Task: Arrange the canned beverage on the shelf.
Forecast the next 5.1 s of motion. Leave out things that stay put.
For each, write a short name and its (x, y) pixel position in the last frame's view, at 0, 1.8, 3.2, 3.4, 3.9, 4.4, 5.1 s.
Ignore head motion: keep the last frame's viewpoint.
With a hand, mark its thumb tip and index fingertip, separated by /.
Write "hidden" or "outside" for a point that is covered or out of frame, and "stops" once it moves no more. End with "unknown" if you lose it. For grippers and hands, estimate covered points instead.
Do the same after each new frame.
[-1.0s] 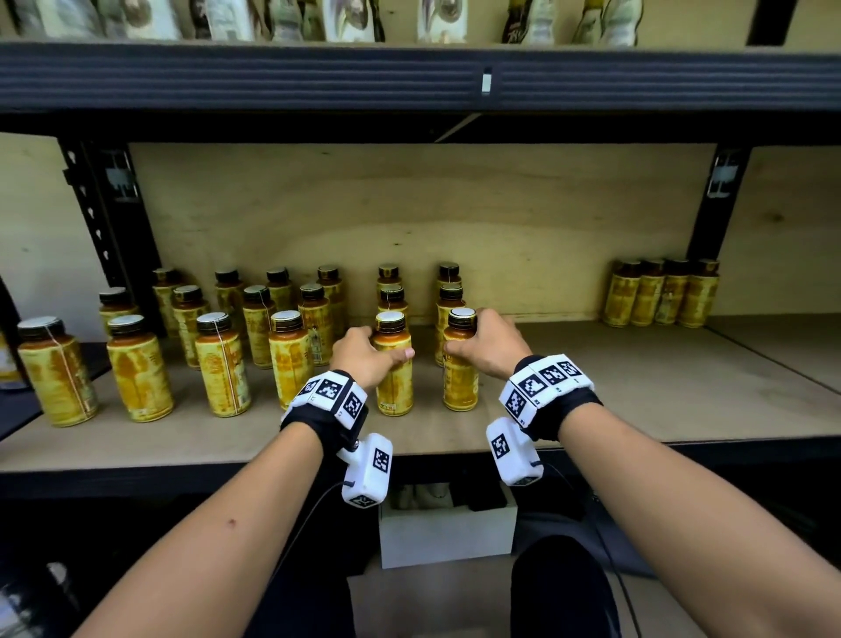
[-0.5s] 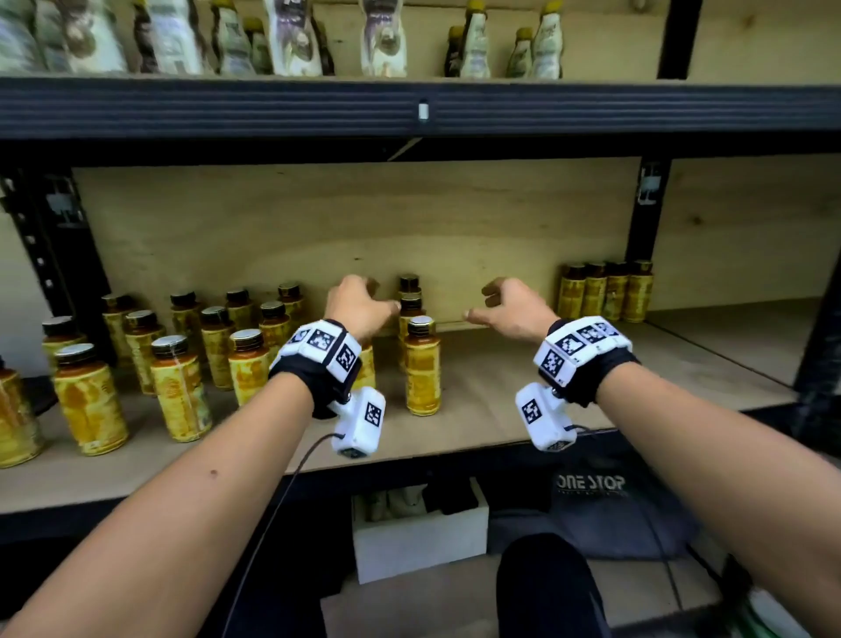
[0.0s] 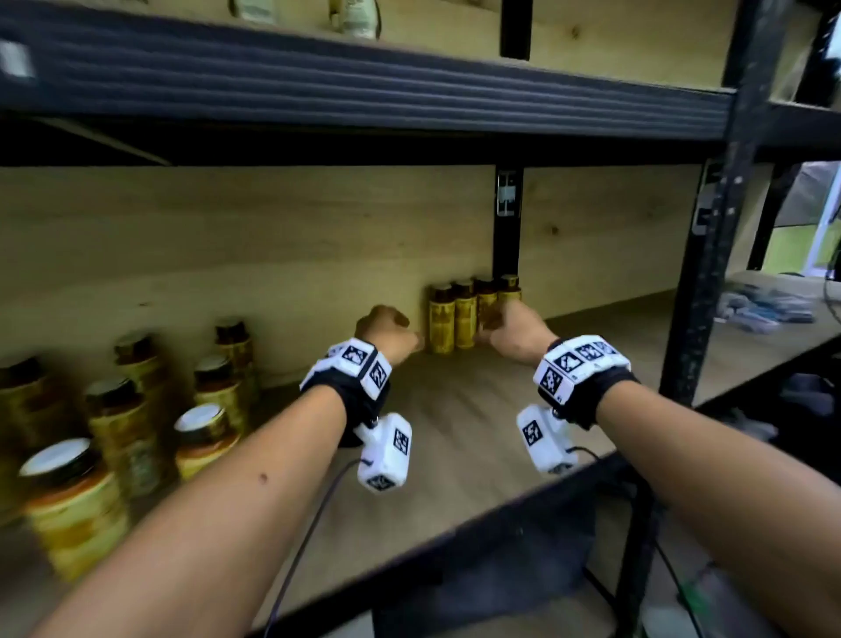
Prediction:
yellow bottle-shaped can with dark cap: (442, 320) (328, 357) (314, 339) stops
yellow bottle-shaped can with dark cap: (464, 316) (386, 333) stops
yellow bottle-shaped can with dark cap: (486, 306) (486, 306) (409, 375) (371, 391) (361, 392) stops
yellow bottle-shaped can with dark cap: (510, 295) (510, 295) (444, 370) (423, 379) (421, 372) stops
left hand: (422, 339)/(411, 328) (335, 318)/(295, 284) (434, 346)/(412, 341) (387, 361)/(370, 356) (380, 355)/(349, 362) (376, 355)/(341, 361) (373, 357)/(343, 363)
right hand: (471, 338)/(483, 325) (379, 310)/(402, 292) (432, 367)/(437, 338) (411, 374)/(417, 347) (410, 365)/(423, 345) stops

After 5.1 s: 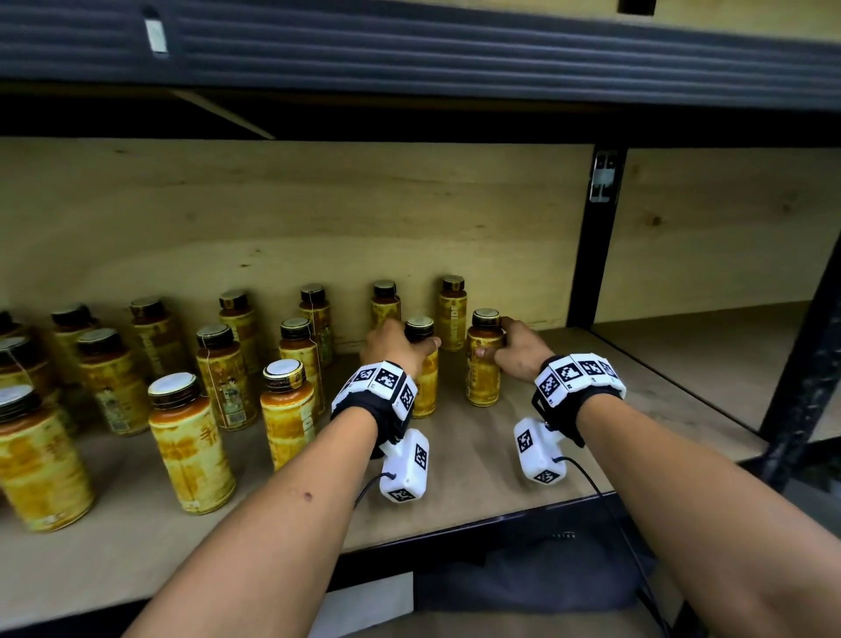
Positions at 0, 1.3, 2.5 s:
left hand: (440, 336)/(410, 338) (259, 451)/(259, 448) (194, 495)/(172, 461)
right hand: (476, 350)/(488, 330) (374, 436)/(384, 420) (280, 476)/(327, 446)

